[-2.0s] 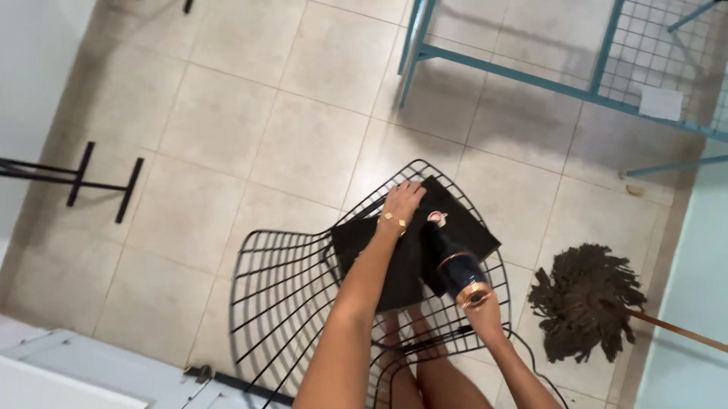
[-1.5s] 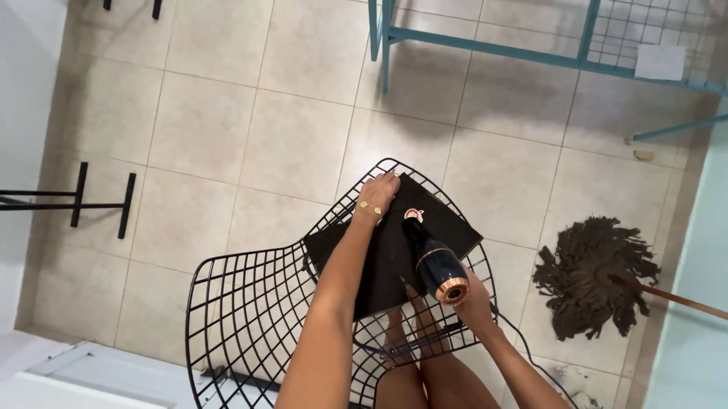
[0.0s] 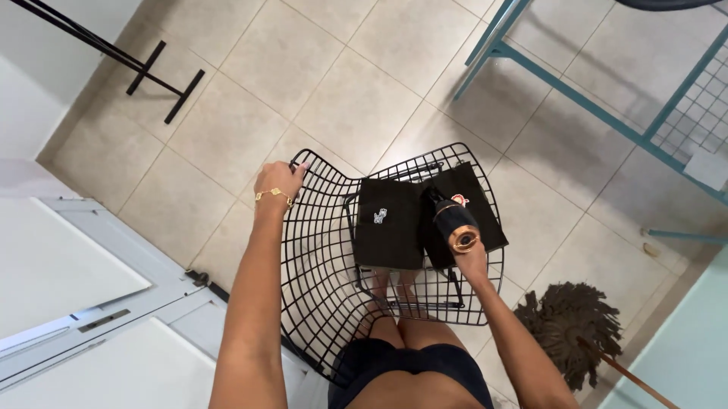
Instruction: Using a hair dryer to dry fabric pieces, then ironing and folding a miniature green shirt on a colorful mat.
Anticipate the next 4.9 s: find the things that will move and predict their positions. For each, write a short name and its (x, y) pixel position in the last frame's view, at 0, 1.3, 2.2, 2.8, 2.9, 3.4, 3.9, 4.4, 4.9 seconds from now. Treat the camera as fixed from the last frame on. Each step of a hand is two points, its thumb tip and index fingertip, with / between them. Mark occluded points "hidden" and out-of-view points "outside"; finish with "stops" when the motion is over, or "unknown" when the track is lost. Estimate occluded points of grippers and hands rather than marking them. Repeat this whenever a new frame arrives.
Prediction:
black and rose-gold hair dryer: (455, 224) (465, 223) (468, 230) (479, 226) (476, 229) (473, 221) (476, 218) (473, 219) (486, 215)
right hand: (448, 238)/(461, 236) (451, 241)/(466, 236) (452, 249)/(467, 239) (463, 245)/(481, 236) (460, 245)/(479, 234) (460, 239)/(476, 229) (458, 233)/(472, 226) (455, 235)/(472, 226) (468, 233)/(487, 223)

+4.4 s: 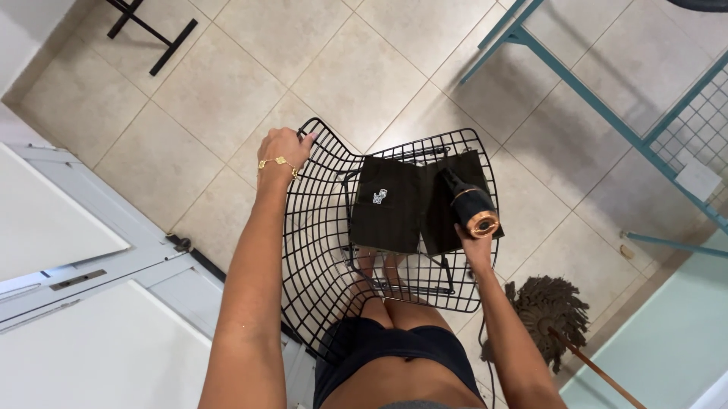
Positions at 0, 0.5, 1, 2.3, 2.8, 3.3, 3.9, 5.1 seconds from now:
black and rose-gold hair dryer: (473, 208) (486, 205) (498, 211) (478, 249) (467, 254) (460, 278) (457, 283) (470, 270)
left hand: (307, 136)/(298, 157) (305, 138)/(296, 159) (305, 137)/(296, 158) (310, 129)/(291, 146) (309, 127)/(300, 156) (313, 131)/(294, 140) (311, 128)/(296, 136) (313, 128)/(303, 143)
right hand: (454, 222)/(471, 214) (467, 221)/(486, 213) (478, 223)/(494, 221) (473, 265)/(491, 256) (464, 268)/(482, 251) (462, 289)/(467, 285) (453, 301)/(462, 293) (463, 290)/(471, 291)

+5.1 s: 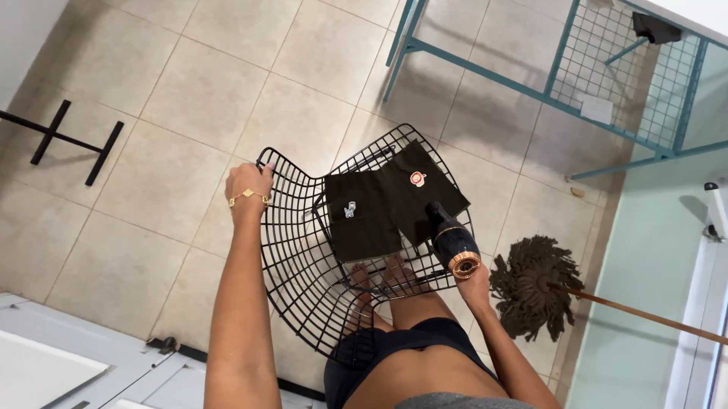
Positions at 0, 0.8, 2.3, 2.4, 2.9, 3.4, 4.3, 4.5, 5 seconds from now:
black and rose-gold hair dryer: (454, 244) (455, 245) (462, 247) (467, 248) (448, 252) (466, 238) (483, 235) (491, 236) (502, 243)
right hand: (454, 264)/(462, 263) (455, 265)/(462, 267) (451, 266)/(464, 260) (446, 276)/(458, 269) (442, 283)/(445, 276) (442, 261)/(451, 252) (483, 254)/(467, 267) (490, 252)/(470, 266) (491, 261)/(490, 274)

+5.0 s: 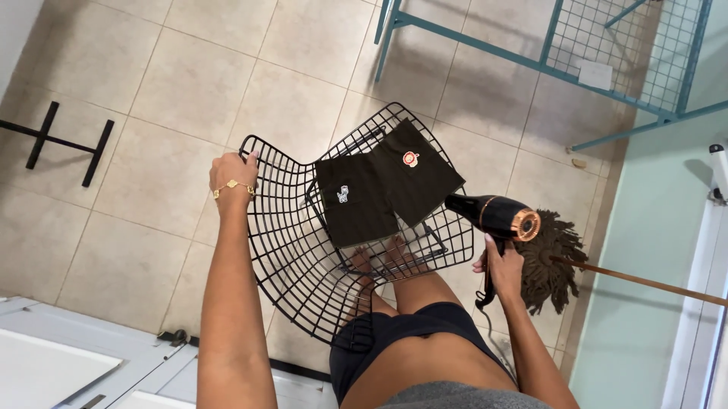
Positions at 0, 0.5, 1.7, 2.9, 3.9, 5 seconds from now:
black and rose-gold hair dryer: (498, 217) (492, 216) (380, 265) (402, 242) stops
right hand: (488, 236)/(488, 249) (481, 235)/(486, 245) (403, 272)/(398, 257) (420, 256)/(418, 239) (418, 259)/(417, 237) (421, 252)/(416, 234)

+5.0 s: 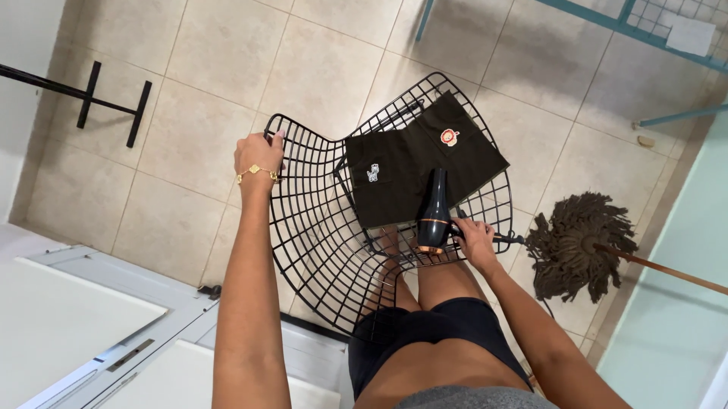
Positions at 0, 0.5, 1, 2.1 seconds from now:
right hand: (455, 238)/(451, 218) (459, 239)/(453, 218) (462, 241)/(455, 217) (478, 314)/(479, 297)

